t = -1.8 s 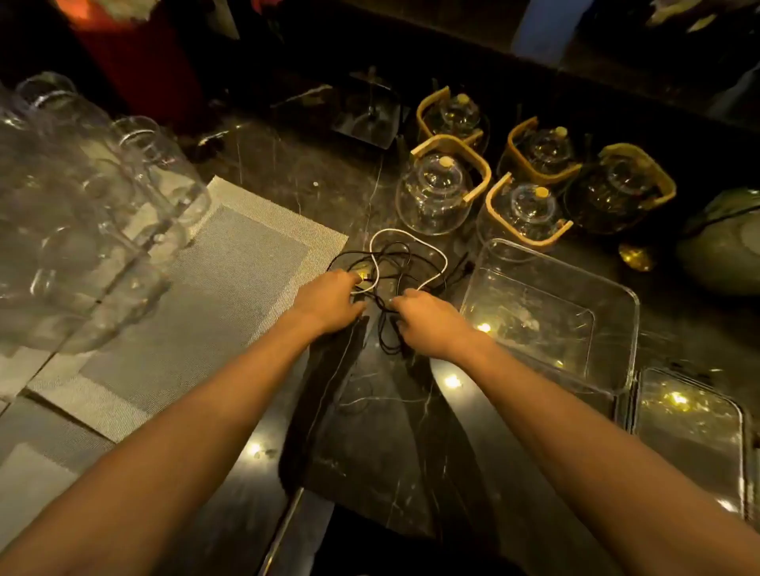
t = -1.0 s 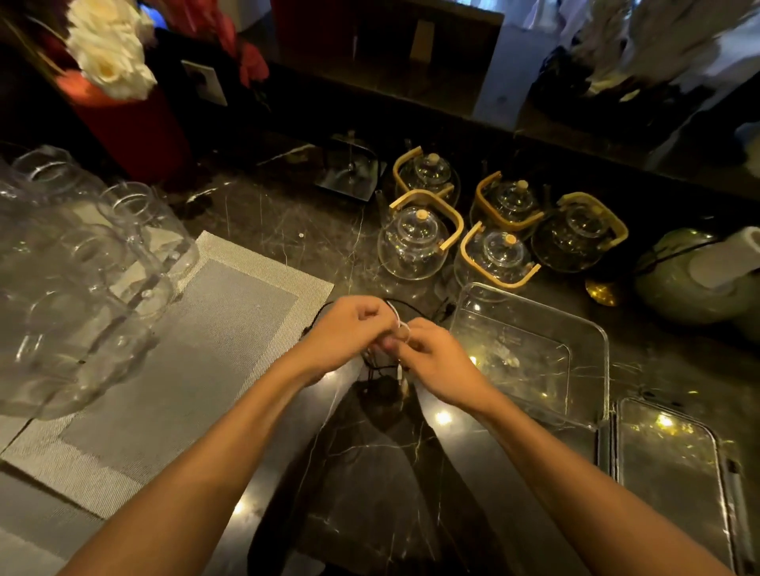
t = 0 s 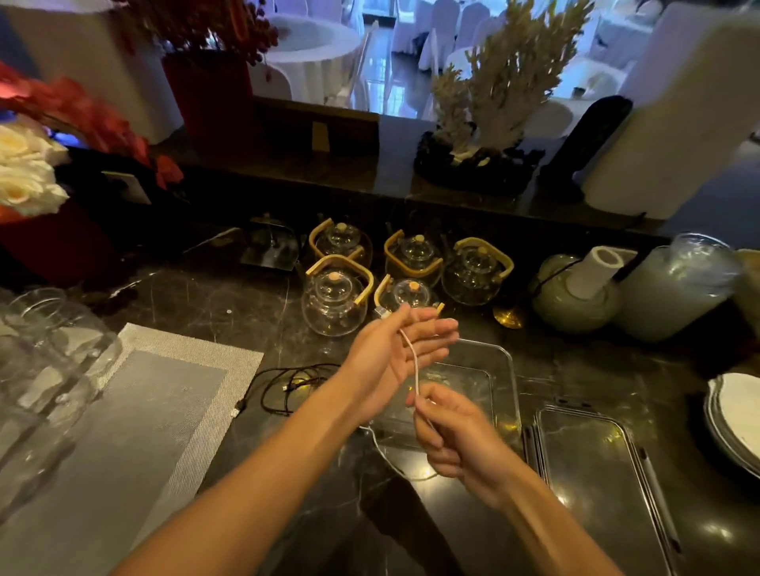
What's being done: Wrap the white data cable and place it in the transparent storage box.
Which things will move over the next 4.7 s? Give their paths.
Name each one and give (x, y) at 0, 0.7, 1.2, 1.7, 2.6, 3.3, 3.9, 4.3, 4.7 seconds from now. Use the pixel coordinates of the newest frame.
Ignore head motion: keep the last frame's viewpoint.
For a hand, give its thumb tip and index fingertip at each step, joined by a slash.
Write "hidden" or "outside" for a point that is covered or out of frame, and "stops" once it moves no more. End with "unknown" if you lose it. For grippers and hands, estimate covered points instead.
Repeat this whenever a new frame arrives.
white data cable: (416, 386) (428, 389) (418, 369) (404, 371) (414, 384) (433, 387) (431, 385) (428, 384) (410, 363)
left hand: (404, 304)/(436, 316) (447, 318)/(495, 362) (417, 325)/(438, 330) (407, 315)/(437, 322) (422, 346)/(449, 372) (428, 346)/(405, 376) (431, 355)/(434, 388) (414, 344)/(421, 386) (382, 325)/(401, 355)
right hand: (413, 402)/(403, 408) (460, 362)/(467, 382) (425, 347)/(420, 368) (428, 403)/(452, 439) (421, 383)/(422, 379) (438, 392)/(426, 399) (446, 394)/(435, 385) (443, 390)/(432, 383) (443, 393)/(426, 382)

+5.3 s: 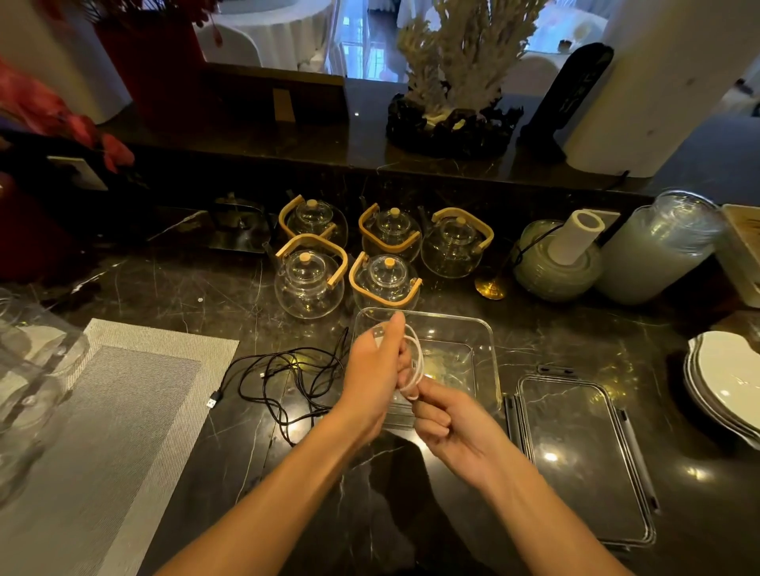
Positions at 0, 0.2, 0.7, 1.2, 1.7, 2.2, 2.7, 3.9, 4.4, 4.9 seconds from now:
white data cable: (410, 360) (403, 359) (408, 357) (412, 353) (419, 369) (418, 364) (413, 374) (413, 373) (404, 376) (408, 385)
left hand: (397, 313)/(399, 353) (385, 319)/(389, 352) (398, 336)/(399, 369) (410, 348)/(411, 350) (413, 360)/(409, 378) (411, 366)/(408, 371) (407, 353)/(410, 368) (410, 346)/(421, 372) (402, 351)/(409, 370) (407, 368)/(408, 385)
right hand: (410, 383)/(401, 382) (405, 385)/(396, 389) (408, 368)/(409, 381) (416, 361)/(402, 365) (421, 365)/(422, 360) (422, 358)/(420, 349) (421, 363)/(415, 350) (425, 364)/(416, 359) (405, 376)/(407, 361) (424, 355)/(425, 360)

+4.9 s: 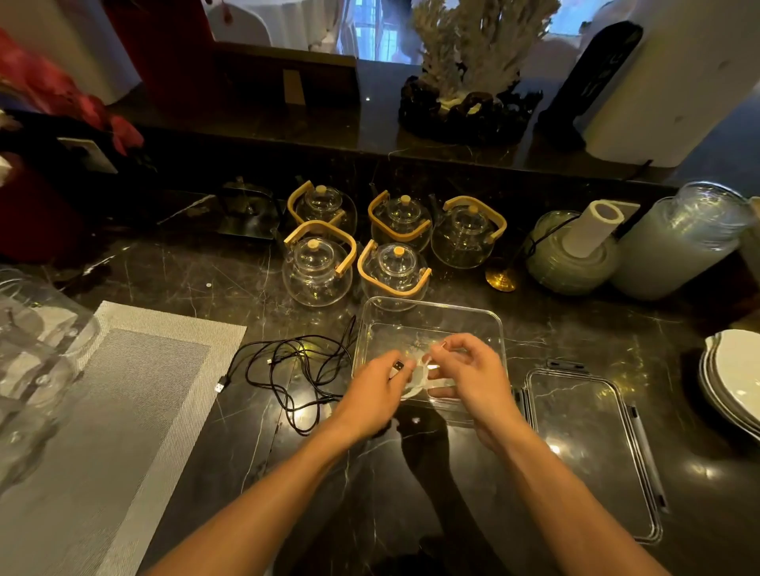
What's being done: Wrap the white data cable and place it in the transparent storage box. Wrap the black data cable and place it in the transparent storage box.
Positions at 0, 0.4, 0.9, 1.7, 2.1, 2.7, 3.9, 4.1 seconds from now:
white data cable: (416, 376) (420, 358) (408, 340) (395, 347) stops
black data cable: (291, 373) (291, 373) (291, 373) (291, 373) (291, 373) (281, 375) (318, 333) (319, 390)
left hand: (415, 359)/(415, 376) (430, 341)/(418, 338) (395, 339)/(401, 334) (371, 308)/(377, 298) (314, 356)/(311, 340) (294, 409)/(290, 393) (268, 273)/(295, 271) (338, 292)/(348, 311)
right hand: (433, 347)/(434, 351) (429, 343)/(425, 351) (416, 341)/(416, 338) (416, 333)/(418, 332) (341, 348)/(339, 334) (325, 392)/(319, 380) (392, 362)/(397, 386) (399, 328)/(379, 363)

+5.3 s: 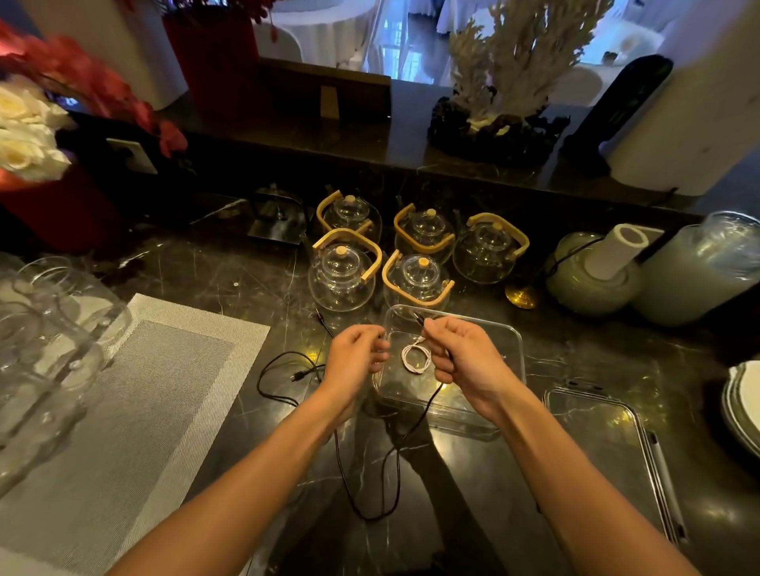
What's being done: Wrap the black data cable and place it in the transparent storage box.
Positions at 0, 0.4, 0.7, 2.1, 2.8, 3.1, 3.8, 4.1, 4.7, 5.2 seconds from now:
black data cable: (406, 433) (421, 358) (347, 389) (413, 382) (423, 411) (432, 350) (413, 386) (438, 399) (414, 367) (444, 388)
left hand: (385, 330)/(393, 332) (426, 399)/(426, 422) (379, 292)/(384, 329) (354, 321)/(361, 298) (426, 288)/(450, 309) (415, 275)/(446, 281) (424, 324)/(457, 356) (417, 345)/(449, 384) (413, 304)/(450, 316) (436, 338)/(470, 372)
right hand: (423, 324)/(421, 337) (479, 240)/(470, 242) (403, 354)/(392, 341) (498, 308)/(495, 322) (446, 360)/(436, 365) (429, 353)/(416, 371) (417, 380)/(424, 392) (427, 336)/(440, 355) (402, 382)/(417, 436) (431, 353)/(452, 371)

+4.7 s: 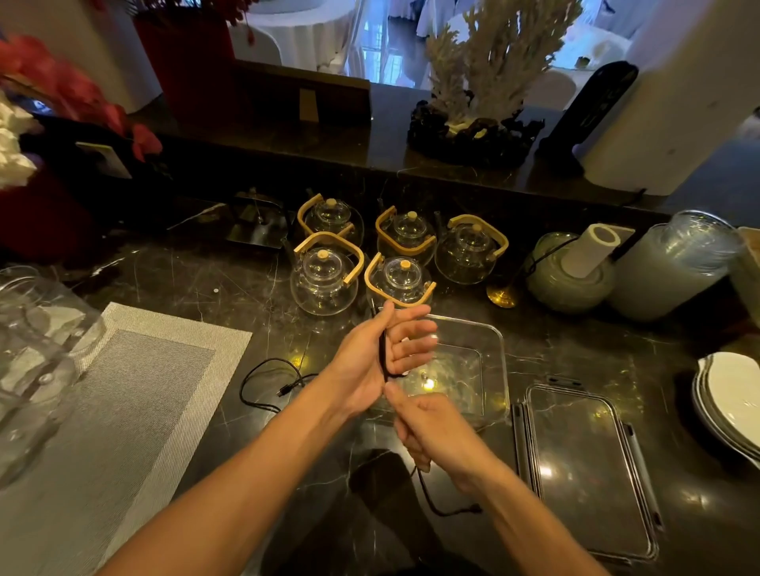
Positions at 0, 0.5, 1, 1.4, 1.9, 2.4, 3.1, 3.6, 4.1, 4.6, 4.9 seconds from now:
black data cable: (389, 371) (420, 389) (390, 358) (389, 367) (389, 362) (398, 354) (407, 359) (417, 368) (409, 378) stops
left hand: (393, 307)/(430, 317) (417, 340)/(450, 373) (391, 324)/(400, 365) (390, 312)/(402, 345) (391, 306)/(395, 338) (397, 329)/(414, 371) (395, 309)/(373, 338) (412, 323)/(386, 357) (412, 332)/(412, 371) (402, 332)/(410, 373) (405, 339)/(406, 382)
right hand: (384, 385)/(399, 438) (413, 355)/(434, 372) (404, 351)/(390, 360) (389, 386)/(382, 400) (412, 376)/(430, 397) (415, 340)/(408, 361) (433, 402)/(420, 395) (428, 374)/(417, 368) (411, 379)/(411, 399) (410, 382)/(398, 393) (408, 371)/(407, 380)

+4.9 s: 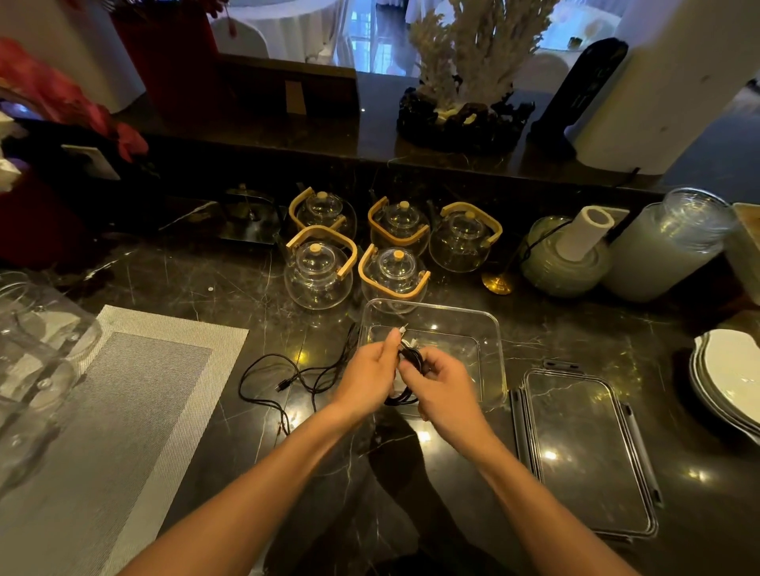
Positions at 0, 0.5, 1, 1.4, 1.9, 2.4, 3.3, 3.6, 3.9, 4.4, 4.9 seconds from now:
black data cable: (406, 368) (400, 370) (411, 371) (398, 371) (397, 380) (412, 373) (445, 342) (443, 342) (446, 341) (445, 350) (435, 366)
left hand: (400, 328)/(402, 372) (383, 332)/(385, 372) (406, 324)/(399, 362) (397, 328)/(388, 368) (396, 341)/(389, 381) (411, 344)/(410, 367) (436, 344)/(439, 346) (431, 344)/(438, 346) (434, 348)/(434, 354) (431, 345)/(435, 345) (351, 309)/(351, 299)
right hand: (403, 361)/(403, 370) (421, 340)/(414, 327) (417, 360)/(405, 358) (402, 365)/(392, 363) (396, 372)/(394, 364) (418, 355)/(427, 353) (461, 335)/(458, 330) (460, 344)/(456, 338) (461, 353)/(460, 343) (457, 348)/(455, 351) (368, 310)/(367, 298)

